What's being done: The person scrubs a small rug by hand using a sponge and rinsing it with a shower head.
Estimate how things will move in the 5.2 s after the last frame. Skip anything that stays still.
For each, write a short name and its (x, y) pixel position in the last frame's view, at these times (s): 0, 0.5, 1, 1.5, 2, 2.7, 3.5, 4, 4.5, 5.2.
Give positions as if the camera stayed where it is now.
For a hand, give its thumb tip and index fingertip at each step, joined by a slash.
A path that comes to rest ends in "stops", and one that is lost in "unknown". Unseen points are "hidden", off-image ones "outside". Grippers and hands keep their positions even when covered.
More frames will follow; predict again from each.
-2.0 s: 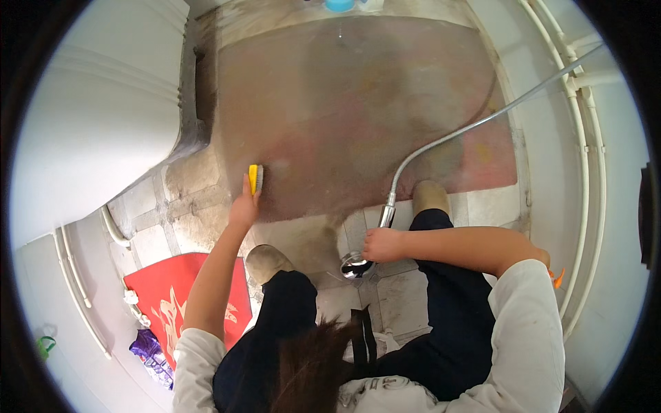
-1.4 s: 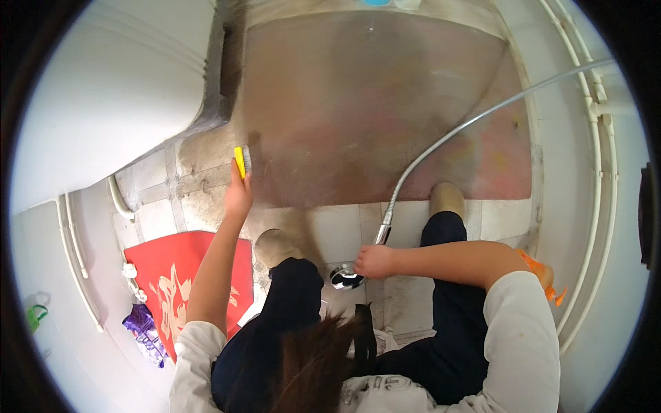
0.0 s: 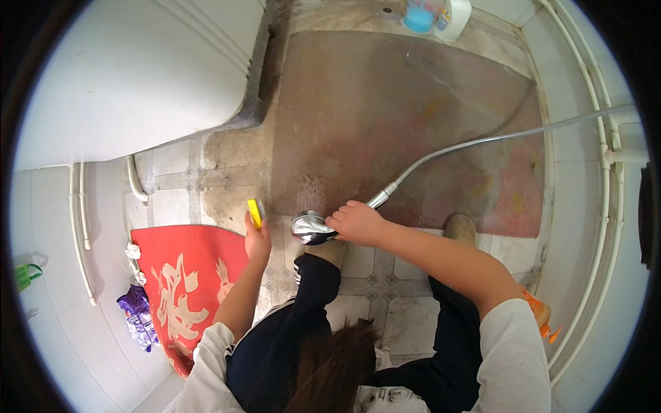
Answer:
yellow scrub brush with orange handle: (255, 216) (247, 224) (257, 218) (261, 217) (278, 201) (280, 204) (301, 199) (302, 202) (303, 202) hidden
chrome handheld shower head: (315, 228) (279, 227) (289, 206) (356, 183) (468, 192) (520, 234) (478, 232) (515, 223) (502, 209) (508, 217)
left hand: (264, 222)/(246, 212) (256, 230)/(239, 225) (266, 224)/(249, 214) (270, 223)/(253, 213) (283, 211)/(267, 195) (282, 215)/(271, 198) (301, 210)/(293, 189) stops
right hand: (339, 240)/(334, 226) (301, 235)/(296, 225) (314, 218)/(308, 203) (378, 196)/(374, 183) (479, 213)/(482, 196) (524, 254)/(530, 241) (488, 251)/(492, 237) (518, 243)/(526, 230) (506, 230)/(512, 216) (510, 237)/(518, 224)

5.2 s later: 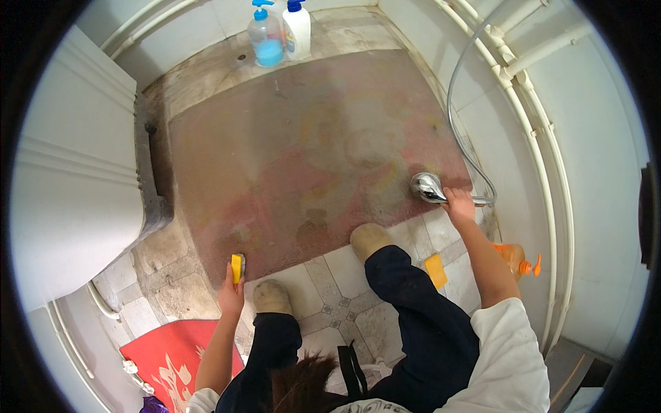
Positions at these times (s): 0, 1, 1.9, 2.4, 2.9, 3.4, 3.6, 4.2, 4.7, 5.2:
chrome handheld shower head: (431, 189) (409, 149) (367, 140) (318, 156) (257, 183) (345, 193) (318, 227) (290, 187) (293, 225) (251, 221)
right hand: (443, 205)/(444, 190) (427, 168)/(428, 151) (391, 156)/(389, 138) (347, 169)/(338, 151) (289, 183)/(278, 172) (372, 193)/(362, 185) (343, 223)/(331, 218) (318, 185)/(306, 178) (319, 219)/(306, 215) (277, 215)/(266, 209)

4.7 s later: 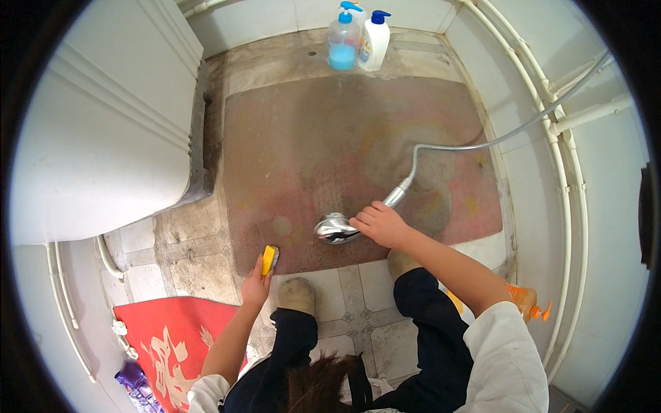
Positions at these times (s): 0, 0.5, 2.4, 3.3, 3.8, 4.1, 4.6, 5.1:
yellow scrub brush with orange handle: (268, 261) (270, 261) (241, 213) (226, 290) (213, 291) (234, 308) (204, 308) (212, 304)
chrome handheld shower head: (338, 229) (299, 215) (328, 235) (359, 311) (310, 297) (282, 274) (249, 314) (227, 290)
left hand: (271, 274)/(259, 254) (271, 274)/(260, 254) (243, 225)/(235, 207) (232, 298)/(219, 287) (220, 298)/(206, 288) (240, 316)/(225, 305) (212, 309)/(205, 309) (221, 306)/(216, 306)
right hand: (364, 228)/(353, 222) (327, 216)/(318, 208) (356, 234)/(346, 225) (376, 301)/(367, 301) (330, 285)/(320, 285) (300, 260)/(291, 262) (266, 304)/(257, 303) (248, 287)/(241, 282)

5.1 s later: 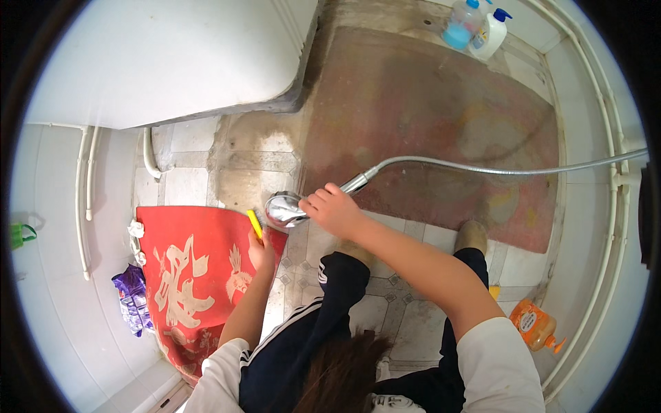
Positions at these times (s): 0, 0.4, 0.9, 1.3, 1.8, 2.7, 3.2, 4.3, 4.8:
yellow scrub brush with orange handle: (255, 225) (288, 189) (291, 165) (310, 194) (308, 208) (322, 201) (338, 196) (357, 194) (353, 197)
chrome handheld shower head: (288, 210) (329, 174) (402, 166) (406, 183) (396, 163) (516, 220) (533, 244) (401, 198) (365, 211)
left hand: (264, 230)/(257, 229) (297, 199)/(282, 192) (305, 179)/(292, 184) (311, 210)/(304, 213) (307, 222)/(300, 224) (314, 214)/(309, 197) (323, 208)/(321, 187) (355, 202)/(356, 174) (359, 200)/(362, 175)
right hand: (313, 213)/(308, 205) (358, 181)/(352, 171) (425, 186)/(426, 167) (432, 201)/(431, 185) (419, 184)/(420, 165) (525, 240)/(529, 225) (534, 260)/(542, 249) (428, 206)/(424, 196) (398, 217)/(392, 206)

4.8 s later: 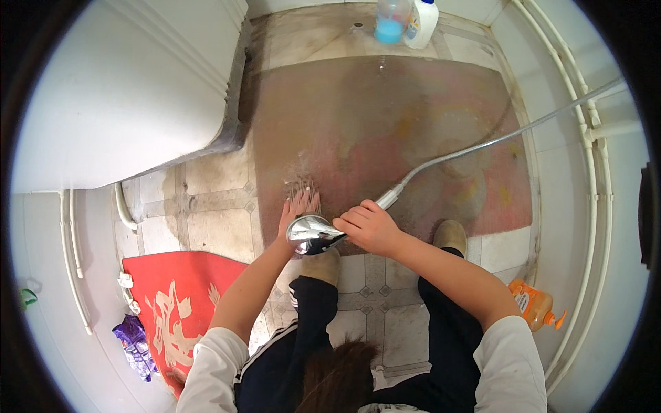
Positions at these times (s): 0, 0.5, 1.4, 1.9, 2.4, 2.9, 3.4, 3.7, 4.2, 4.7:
yellow scrub brush with orange handle: (310, 230) (307, 245) stops
chrome handheld shower head: (314, 234) (298, 219) (357, 205) (357, 208) (351, 203) (384, 197) (432, 204) (390, 208) (323, 209) (317, 203)
left hand: (318, 220)/(315, 195) (309, 224)/(304, 202) (343, 206)/(346, 180) (341, 210)/(348, 185) (342, 217)/(345, 178) (369, 219)/(383, 198) (422, 224)/(429, 219) (376, 226)/(390, 212) (326, 228)/(333, 212) (326, 224)/(334, 205)
right hand: (349, 233)/(339, 224) (335, 219)/(326, 210) (340, 170)/(332, 181) (338, 192)/(333, 204) (352, 184)/(359, 208) (392, 217)/(384, 216) (422, 238)/(428, 226) (393, 232)/(399, 221) (346, 229)/(352, 217) (347, 225)/(353, 215)

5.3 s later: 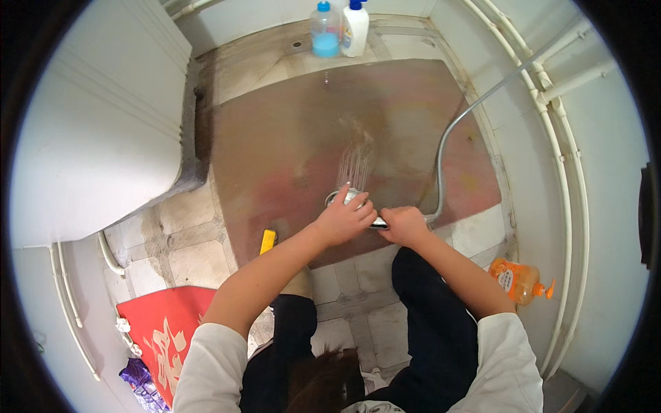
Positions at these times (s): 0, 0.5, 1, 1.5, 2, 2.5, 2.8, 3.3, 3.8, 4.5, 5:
yellow scrub brush with orange handle: (268, 246) (268, 246) (268, 246) (268, 246) (268, 246) (268, 246) (270, 247) (325, 186) (355, 194) (412, 187) (415, 200)
chrome handheld shower head: (352, 205) (369, 170) (383, 139) (372, 138) (427, 184) (506, 212) (505, 214) (507, 207) stops
left hand: (363, 223)/(371, 212) (378, 199)/(390, 183) (390, 166)/(400, 157) (382, 159)/(392, 147) (393, 198)/(410, 175) (251, 246)/(232, 219) (266, 258)/(251, 242) (327, 178)/(312, 181) (308, 217)/(276, 188) (293, 233)/(259, 198) unknown
right hand: (382, 229)/(388, 220) (398, 208)/(405, 195) unknown

